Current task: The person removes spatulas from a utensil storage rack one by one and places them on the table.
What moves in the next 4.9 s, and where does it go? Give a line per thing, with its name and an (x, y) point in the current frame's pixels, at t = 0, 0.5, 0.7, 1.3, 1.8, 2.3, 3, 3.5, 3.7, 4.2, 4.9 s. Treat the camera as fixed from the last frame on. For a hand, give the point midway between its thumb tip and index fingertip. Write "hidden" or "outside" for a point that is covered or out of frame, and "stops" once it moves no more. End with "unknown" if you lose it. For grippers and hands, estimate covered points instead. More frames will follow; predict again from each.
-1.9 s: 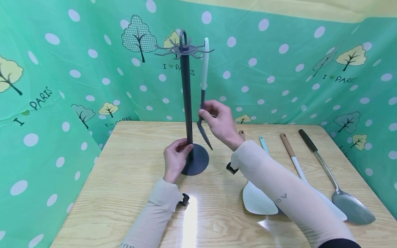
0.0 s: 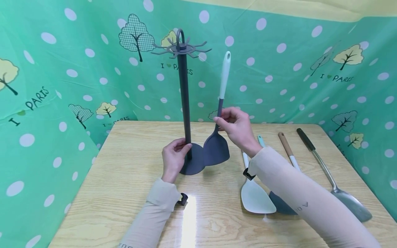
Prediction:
dark gray spatula with mint handle: (220, 114) (221, 121) (222, 124) (223, 136) (222, 143) (222, 150) (222, 157) (222, 160) (222, 162) (221, 163) (220, 165)
right hand: (214, 117) (217, 123) (218, 125) (219, 134) (218, 139) (218, 145) (219, 152) (219, 156) (218, 158) (218, 162) (218, 164)

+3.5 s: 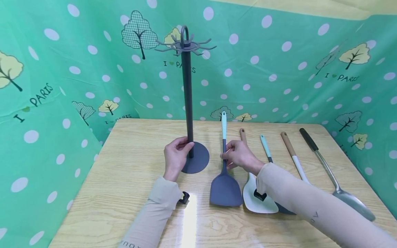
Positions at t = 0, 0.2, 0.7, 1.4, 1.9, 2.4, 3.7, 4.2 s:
dark gray spatula with mint handle: (225, 159) (224, 161) (223, 163) (222, 164) (221, 165) stops
right hand: (221, 155) (221, 157) (220, 161) (220, 163) (219, 165) (219, 166) stops

